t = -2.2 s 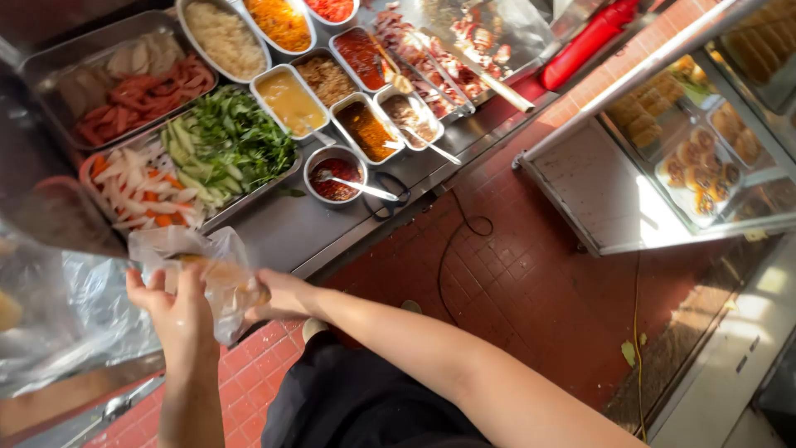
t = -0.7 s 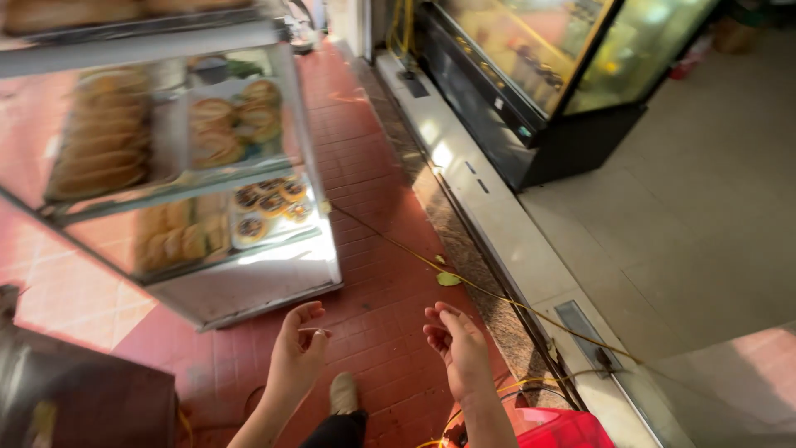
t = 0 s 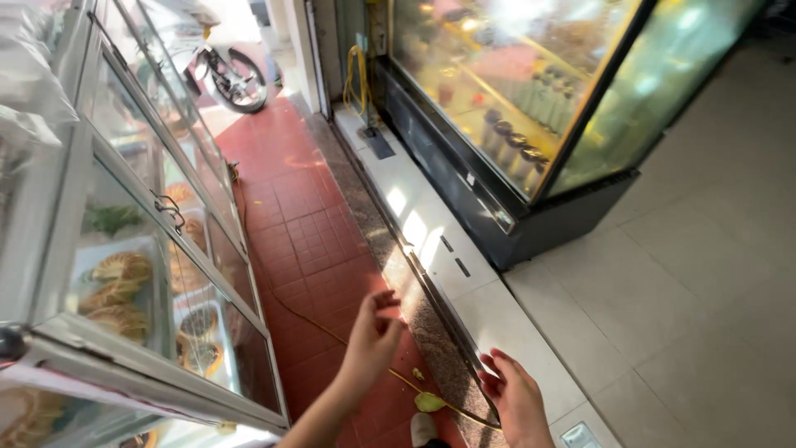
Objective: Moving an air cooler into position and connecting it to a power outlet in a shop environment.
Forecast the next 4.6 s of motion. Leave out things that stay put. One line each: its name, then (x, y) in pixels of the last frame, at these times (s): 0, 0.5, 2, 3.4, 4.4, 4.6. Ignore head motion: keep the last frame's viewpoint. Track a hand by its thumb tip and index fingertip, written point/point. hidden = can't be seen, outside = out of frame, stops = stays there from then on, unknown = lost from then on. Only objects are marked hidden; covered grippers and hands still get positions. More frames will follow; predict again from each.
aluminium-framed glass cabinet door: (168, 292) (168, 292) (168, 292) (176, 328) (288, 314) (250, 336)
aluminium-framed glass cabinet door: (180, 187) (180, 187) (180, 187) (178, 123) (219, 49) (219, 49)
left hand: (400, 323)/(397, 298) (337, 165)/(323, 153) outside (226, 152)/(207, 154) (327, 150)/(327, 154) (309, 155)/(301, 163)
right hand: (501, 360)/(490, 354) (416, 179)/(410, 180) (173, 1)/(168, 4) (240, 133)/(222, 128) (282, 112)/(275, 119) (184, 132)/(180, 135)

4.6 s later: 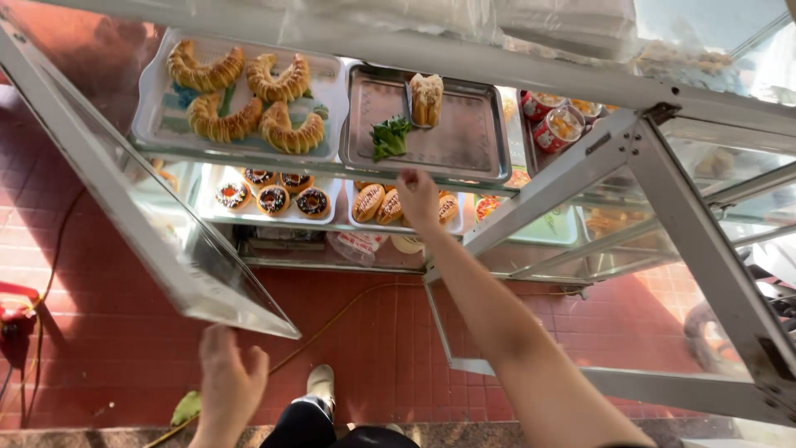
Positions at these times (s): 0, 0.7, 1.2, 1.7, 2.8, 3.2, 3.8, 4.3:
aluminium-framed glass cabinet door: (143, 205) (243, 172) (275, 172) (228, 168) (249, 172) (249, 172) hidden hidden
aluminium-framed glass cabinet door: (603, 268) (603, 268) (627, 280) (499, 318) (421, 307) hidden hidden hidden
sprig of green leaves: (389, 137) (481, 136) (701, 242) (533, 266) (249, 361) outside hidden hidden
left hand: (249, 344)/(226, 322) (349, 255)/(322, 202) (371, 220)/(333, 176) (316, 159)/(283, 103) (201, 426)/(168, 406) outside unknown
right hand: (399, 177)/(403, 174) (509, 146)/(520, 138) (750, 251)/(748, 240) (574, 272)/(584, 258) (274, 357)/(279, 330) outside unknown

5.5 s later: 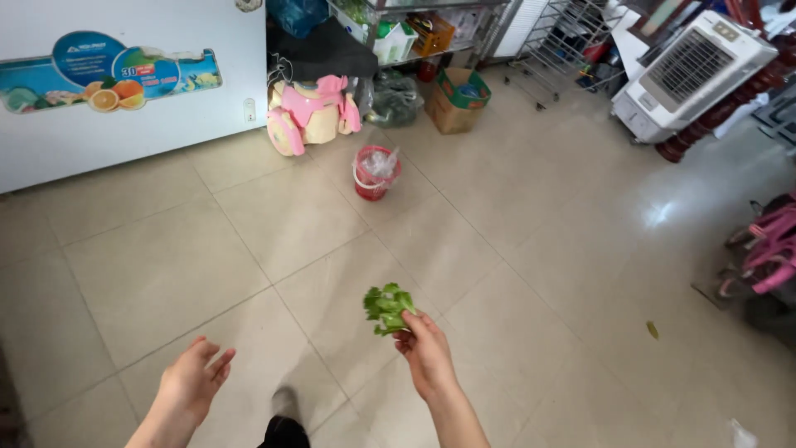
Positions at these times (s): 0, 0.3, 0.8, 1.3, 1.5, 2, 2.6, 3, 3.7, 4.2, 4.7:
sprig of green leaves: (388, 307) (405, 182) (427, 69) (429, 61) hidden hidden hidden hidden hidden hidden hidden
blue-handled scissors: hidden hidden hidden hidden hidden outside outside outside (465, 7) hidden hidden
left hand: (216, 348)/(210, 336) (292, 175)/(284, 174) (383, 74)/(377, 80) (422, 51)/(421, 59) (475, 12)/(472, 16) outside outside outside outside stops
right hand: (408, 314)/(403, 313) (417, 170)/(413, 173) (441, 55)/(438, 58) (468, 67)/(464, 73) (515, 47)/(514, 52) (534, 19)/(532, 25) outside outside outside (463, 1)/(461, 5) outside

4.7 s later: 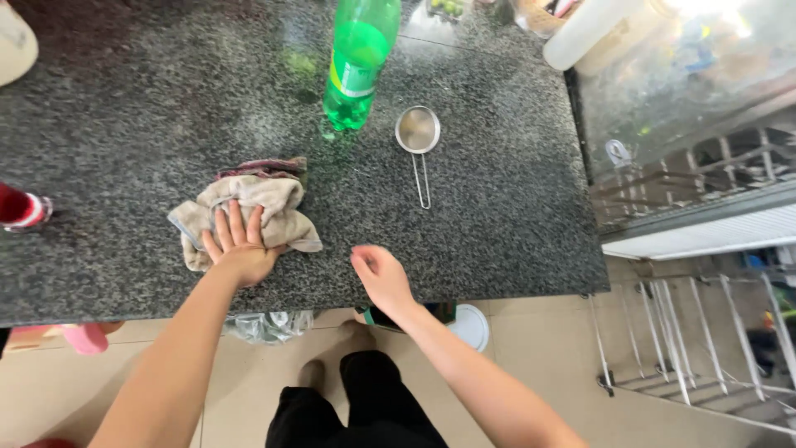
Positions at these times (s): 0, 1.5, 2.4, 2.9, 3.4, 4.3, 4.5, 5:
small metal strainer: (418, 132) (483, 136) outside stops
green plastic soda bottle: (359, 60) (359, 60) (359, 60) outside outside (557, 14) stops
beige cloth: (244, 219) (369, 214) (376, 176) (377, 174) (374, 170) (372, 187) (393, 211) (369, 248)
maroon rag: (264, 168) (362, 160) (374, 126) (378, 125) (379, 120) (371, 138) (370, 166) (399, 177)
left hand: (285, 247)/(257, 206) (445, 196)/(422, 154) (427, 140)/(421, 108) (429, 137)/(423, 108) (433, 135)/(428, 106) (435, 159)/(423, 138) (438, 172)/(418, 159) (354, 228)/(361, 224)
right hand: (353, 258)/(354, 252) (537, 158)/(529, 161) (433, 40)/outside (420, 1)/outside outside (521, 161)/(539, 153) (537, 157)/(543, 151) (446, 192)/(434, 182)

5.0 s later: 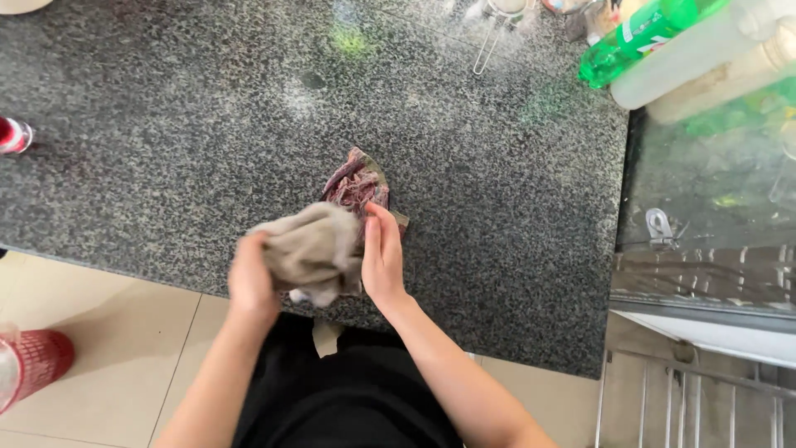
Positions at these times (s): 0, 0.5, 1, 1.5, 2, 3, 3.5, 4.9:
beige cloth: (311, 253) (198, 236) (204, 205) (175, 180) (166, 141) (153, 112) (164, 112) (402, 124)
maroon rag: (358, 187) (369, 205) (460, 198) (409, 212) (264, 93) (313, 85) outside (561, 158)
left hand: (258, 235)/(275, 231) (172, 211)/(166, 195) (250, 217)/(227, 174) (221, 163)/(172, 135) (213, 133)/(173, 98) (201, 114)/(170, 76) (210, 115)/(182, 77) (438, 137)/(424, 98)
right hand: (371, 222)/(368, 207) (340, 218)/(347, 200) (438, 191)/(455, 183) (394, 236)/(395, 210) (255, 115)/(248, 95) (308, 112)/(298, 89) outside (544, 154)/(557, 143)

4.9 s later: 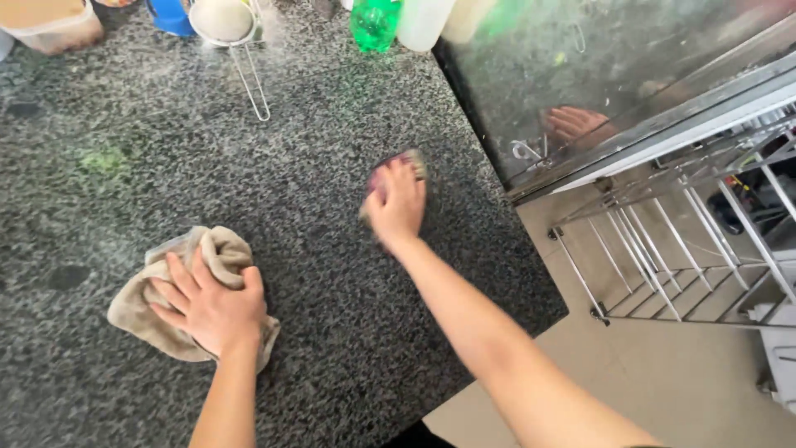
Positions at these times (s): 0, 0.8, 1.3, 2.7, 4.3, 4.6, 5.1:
beige cloth: (193, 296) (202, 283) (196, 284) (187, 293) (251, 306) (225, 416) outside
maroon rag: (394, 184) (393, 130) (425, 159) (365, 250) (425, 347) (496, 309) outside
left hand: (250, 269)/(196, 245) (250, 265)/(216, 240) (245, 263)/(208, 237) (238, 270)/(200, 248) (257, 289)/(236, 277) (283, 402)/(240, 372) outside
right hand: (376, 191)/(380, 173) (376, 135)/(379, 115) (415, 158)/(414, 142) (357, 273)/(339, 246) (421, 379)/(410, 344) (465, 316)/(469, 295) outside

